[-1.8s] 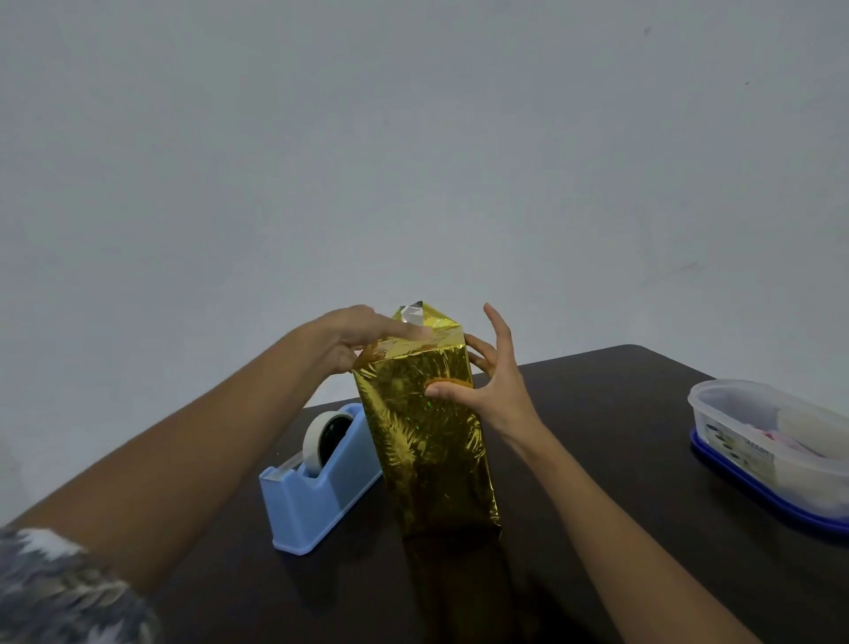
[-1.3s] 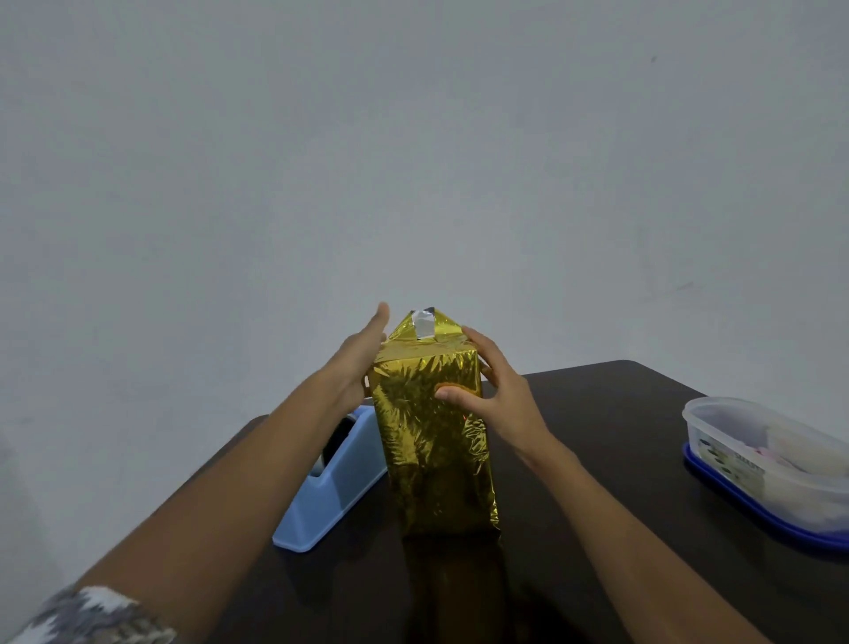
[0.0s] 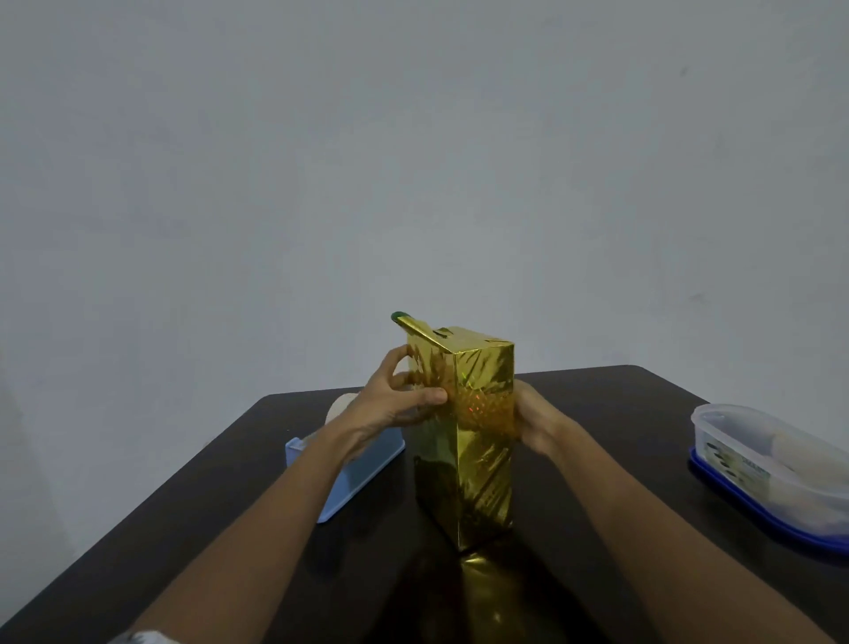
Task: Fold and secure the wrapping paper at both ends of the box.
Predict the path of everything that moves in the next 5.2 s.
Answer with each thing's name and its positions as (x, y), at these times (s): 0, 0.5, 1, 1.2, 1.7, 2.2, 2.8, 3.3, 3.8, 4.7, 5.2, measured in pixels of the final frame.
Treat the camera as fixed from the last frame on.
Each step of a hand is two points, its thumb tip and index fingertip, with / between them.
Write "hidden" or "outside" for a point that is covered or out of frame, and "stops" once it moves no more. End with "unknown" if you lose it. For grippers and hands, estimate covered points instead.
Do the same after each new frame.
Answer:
gold foil-wrapped box: (463, 436) (452, 423) (451, 417) (452, 422) (451, 425) (451, 428) (450, 427) (452, 427) (452, 418) stops
left hand: (453, 394)/(426, 346) (440, 343)/(425, 322) (432, 320)/(433, 326) (427, 317)/(424, 315) (429, 327)/(406, 322) (436, 334)/(412, 336) (334, 390)/(321, 413) (327, 443)/(307, 446) (321, 435)/(310, 435) (294, 433)/(289, 434) (287, 430)/(283, 435)
right hand: (480, 372)/(463, 386) (454, 379)/(480, 333) (459, 319)/(486, 299) (470, 317)/(486, 305) (450, 321)/(489, 313) (440, 331)/(479, 310) (441, 332)/(490, 306) (447, 331)/(496, 308) (444, 331)/(495, 308) (449, 330)/(502, 312) (449, 329)/(502, 313)

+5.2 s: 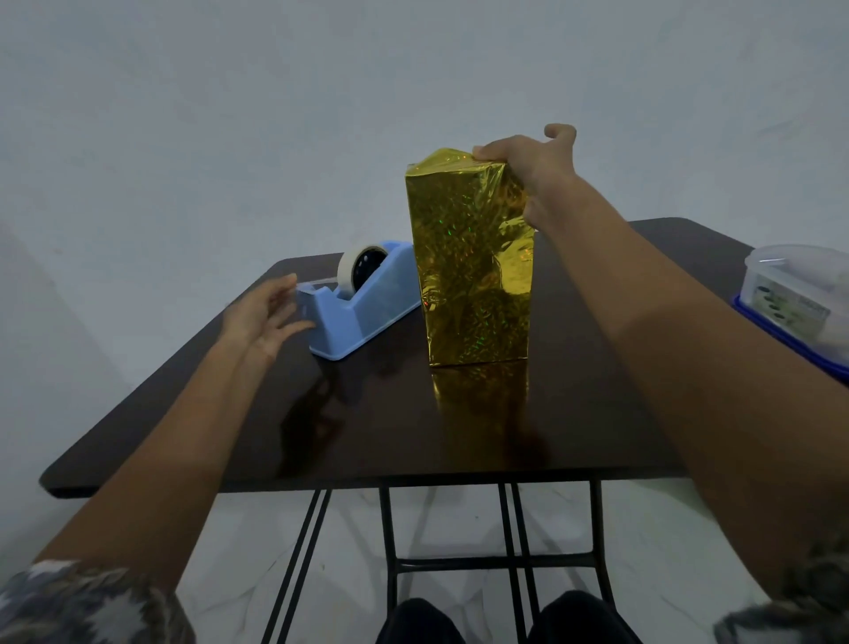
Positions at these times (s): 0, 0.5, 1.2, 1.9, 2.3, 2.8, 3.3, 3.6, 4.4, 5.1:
gold foil-wrapped box: (474, 262) (472, 259) (475, 272) (473, 273) (474, 275) (474, 274) (472, 274) (470, 278) (459, 277) (460, 278)
left hand: (299, 280)/(295, 285) (298, 300)/(297, 304) (288, 253)/(294, 255) (455, 127)/(452, 141) (452, 143)/(449, 160) (455, 147)/(458, 156) (452, 138)/(442, 141) (391, 75)/(395, 90) (439, 132)/(433, 150) (435, 154)/(431, 167)
right hand: (472, 156)/(538, 137) (470, 157)/(538, 138) (473, 152)/(535, 134) (475, 149)/(535, 129) (475, 151)/(535, 129) (475, 150)/(535, 128) (475, 151)/(535, 127) (463, 154)/(520, 129) (453, 160)/(480, 138) (461, 129)/(477, 135)

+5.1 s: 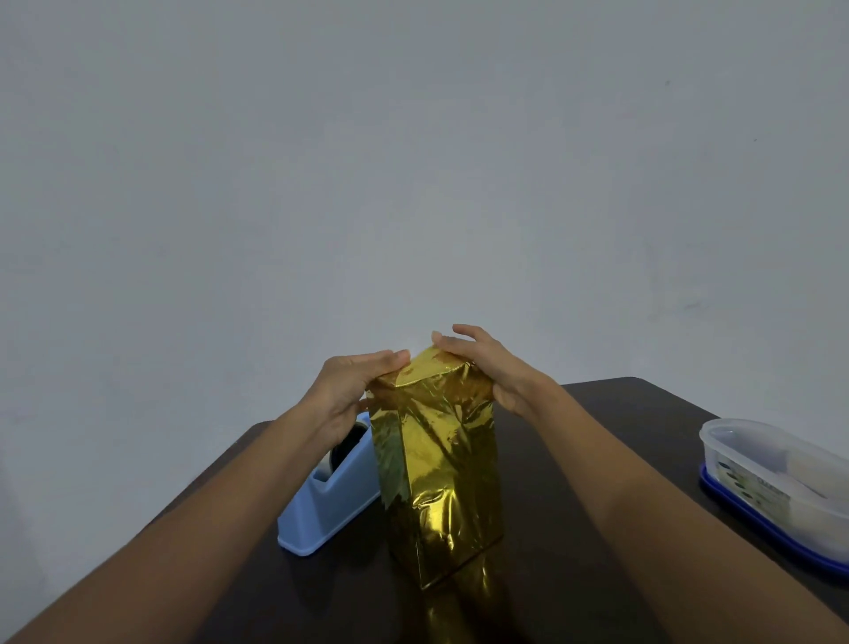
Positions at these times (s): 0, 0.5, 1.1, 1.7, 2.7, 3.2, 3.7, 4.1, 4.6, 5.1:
left hand: (411, 357)/(408, 363) (404, 352)/(402, 360) (407, 340)/(399, 340) (377, 327)/(365, 339) (407, 359)/(383, 365) (391, 343)/(394, 332) (396, 366)/(399, 368) (394, 362)/(396, 364) (393, 350)/(399, 356) (363, 305)/(368, 314)
right hand: (433, 334)/(447, 331) (423, 353)/(462, 333) (420, 358)/(459, 333) (423, 360)/(457, 336) (422, 359)/(454, 337) (422, 357)/(454, 337) (425, 357)/(452, 338) (384, 364)/(466, 323) (402, 367)/(468, 323) (406, 376)/(466, 323)

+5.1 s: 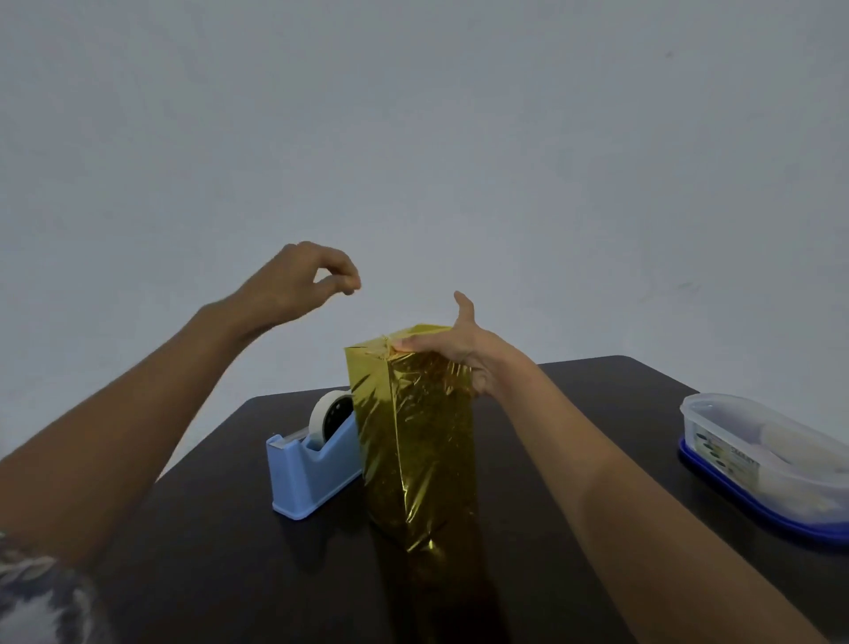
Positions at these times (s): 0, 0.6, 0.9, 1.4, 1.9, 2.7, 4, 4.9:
piece of clear tape: hidden hidden hidden hidden hidden (333, 300) (392, 275) (411, 286)
left hand: (354, 278)/(359, 287) (379, 335)/(387, 328) (377, 336)/(385, 341) (386, 331)/(393, 333) (378, 330)/(381, 341) (324, 289)/(331, 292) (395, 247)/(340, 187) (407, 285)/(408, 287)
right hand: (396, 348)/(457, 298) (389, 346)/(451, 301) (389, 342)/(451, 301) (390, 341)/(454, 300) (394, 341)/(454, 300) (383, 324)/(427, 307) (389, 273)/(377, 301) (415, 273)/(416, 283)

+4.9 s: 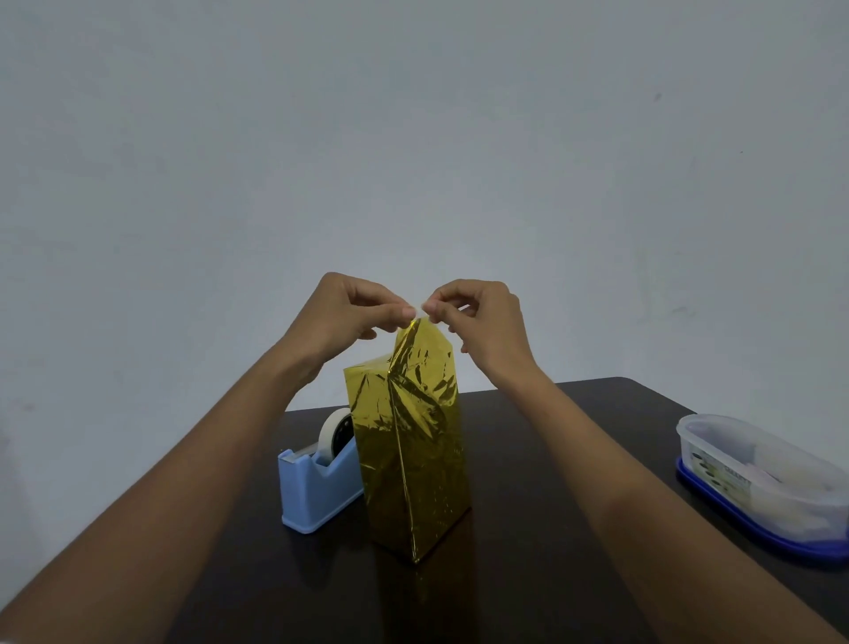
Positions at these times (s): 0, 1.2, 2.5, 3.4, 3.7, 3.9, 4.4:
piece of clear tape: (419, 311) hidden hidden (542, 494) stops
left hand: (416, 309)/(416, 311) (535, 406)/(564, 393) (541, 412)/(555, 412) (547, 469)/(541, 475) (538, 453)/(541, 446) (494, 398)/(487, 407) (310, 439)/(291, 457)
right hand: (422, 298)/(423, 308) (554, 342)/(529, 351) (543, 395)/(546, 398) (613, 425)/(579, 436) (592, 412)/(564, 415) (539, 386)/(526, 379) (291, 465)/(315, 445)

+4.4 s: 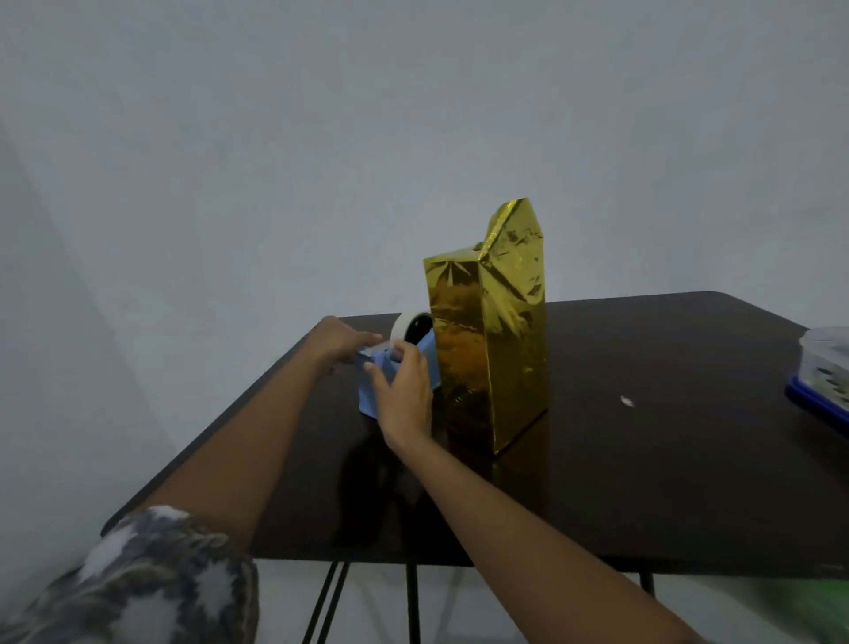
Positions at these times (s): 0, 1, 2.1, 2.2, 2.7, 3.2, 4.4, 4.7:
gold foil-wrapped box: (491, 332) (491, 332) (491, 332) (491, 332) (491, 332) (514, 334) (517, 339) (514, 341)
left hand: (383, 337)/(365, 353) (362, 340)/(358, 340) (364, 379)/(363, 388) (352, 383)/(355, 395) (424, 234)/(371, 211) (518, 250)/(409, 162) (492, 237)/(420, 166) (495, 241)/(417, 199)
right hand: (370, 358)/(390, 341) (372, 366)/(390, 356) (375, 365)/(393, 354) (376, 365)/(394, 352) (549, 232)/(563, 201) (576, 191)/(519, 226) (522, 236)/(544, 219) (521, 239)/(544, 215)

